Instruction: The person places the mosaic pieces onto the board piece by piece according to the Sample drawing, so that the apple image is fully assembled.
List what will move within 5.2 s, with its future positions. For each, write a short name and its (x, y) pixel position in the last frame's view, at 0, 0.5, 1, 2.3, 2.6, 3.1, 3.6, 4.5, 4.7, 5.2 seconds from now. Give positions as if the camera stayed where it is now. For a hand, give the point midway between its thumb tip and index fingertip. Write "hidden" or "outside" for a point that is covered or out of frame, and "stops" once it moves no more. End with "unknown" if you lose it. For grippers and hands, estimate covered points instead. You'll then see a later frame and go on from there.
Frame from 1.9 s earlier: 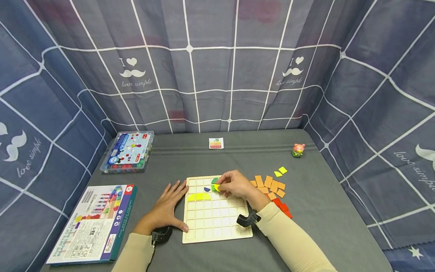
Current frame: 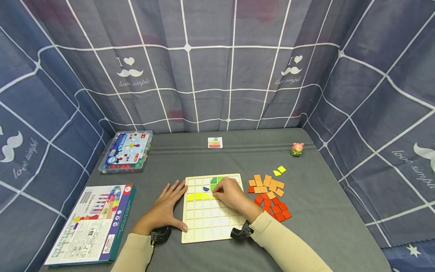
yellow square tile: (281, 169) (281, 169) (281, 169) (281, 169) (281, 169) (281, 169) (281, 169) (249, 173) (238, 182) (222, 195)
right hand: (211, 196) (215, 194) (217, 194) (223, 184) (241, 168) (273, 160) (279, 170) (248, 175) (236, 184) (219, 199)

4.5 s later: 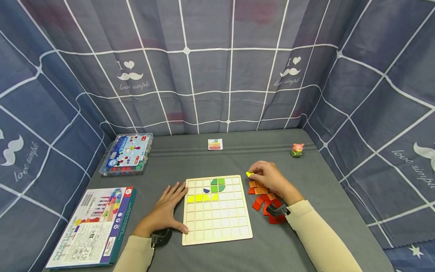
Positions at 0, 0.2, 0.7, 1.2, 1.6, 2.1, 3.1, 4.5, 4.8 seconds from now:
yellow square tile: (249, 174) (238, 183) (223, 197) stops
yellow quarter-circle tile: (277, 174) (277, 174) (277, 174) (277, 174) (277, 174) (270, 174) (258, 173) (230, 195) (230, 195)
right hand: (248, 176) (236, 185) (220, 200) (220, 202) (228, 186) (271, 171) (257, 174) (227, 196) (227, 194)

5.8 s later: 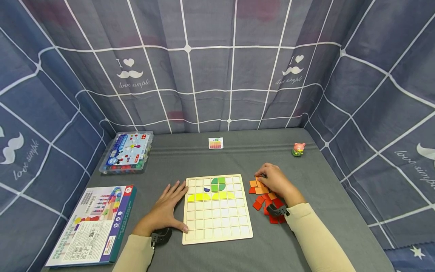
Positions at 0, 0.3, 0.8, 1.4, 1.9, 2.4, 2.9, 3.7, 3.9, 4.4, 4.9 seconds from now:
orange square tile: (258, 179) (258, 177) (242, 180) (198, 206) (191, 206) stops
orange square tile: (253, 184) (253, 184) (253, 184) (253, 184) (253, 184) (253, 184) (253, 184) (246, 181) (235, 187) (208, 199) (199, 205)
right hand: (256, 179) (256, 178) (238, 182) (195, 210) (186, 212) (199, 202) (253, 186) (244, 184) (232, 189) (207, 203) (196, 210)

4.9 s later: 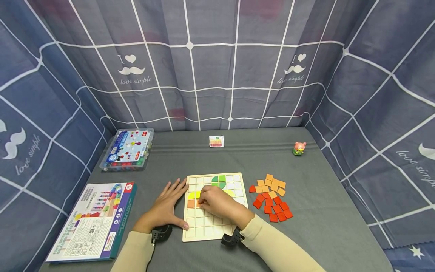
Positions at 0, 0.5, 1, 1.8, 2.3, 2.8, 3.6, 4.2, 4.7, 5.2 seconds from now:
orange square tile: (258, 189) (258, 189) (258, 189) (258, 189) (258, 189) (244, 190) (207, 203) stops
right hand: (197, 208) (196, 208) (235, 187) (257, 193) (256, 192) (241, 192) (206, 208) (205, 207) (247, 186) (257, 186)

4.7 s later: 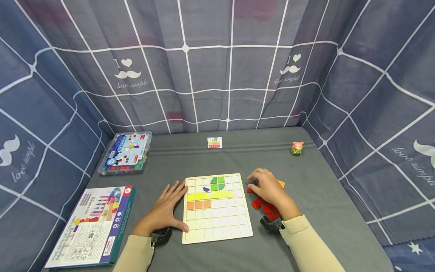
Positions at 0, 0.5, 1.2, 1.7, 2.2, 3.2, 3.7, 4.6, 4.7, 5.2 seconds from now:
orange square tile: (259, 183) (258, 183) (251, 183) (223, 199) (215, 203) stops
orange square tile: (268, 177) (268, 177) (268, 177) (268, 177) (268, 177) (268, 178) (268, 178) (268, 177) (262, 177) (231, 196)
right hand: (245, 186) (256, 186) (249, 185) (221, 202) (211, 209) (247, 181) (266, 178) (266, 178) (261, 179) (229, 199)

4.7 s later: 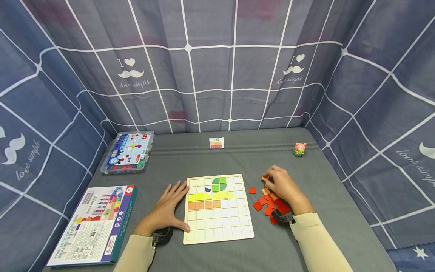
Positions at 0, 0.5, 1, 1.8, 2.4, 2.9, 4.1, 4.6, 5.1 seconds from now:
orange square tile: (264, 178) (233, 197) (224, 203) stops
orange square tile: (266, 191) (266, 191) (266, 191) (266, 191) (265, 191) (259, 190) (234, 202) stops
right hand: (263, 180) (231, 200) (222, 208) (242, 192) (264, 194) (257, 193) (230, 206) (247, 190) (266, 186)

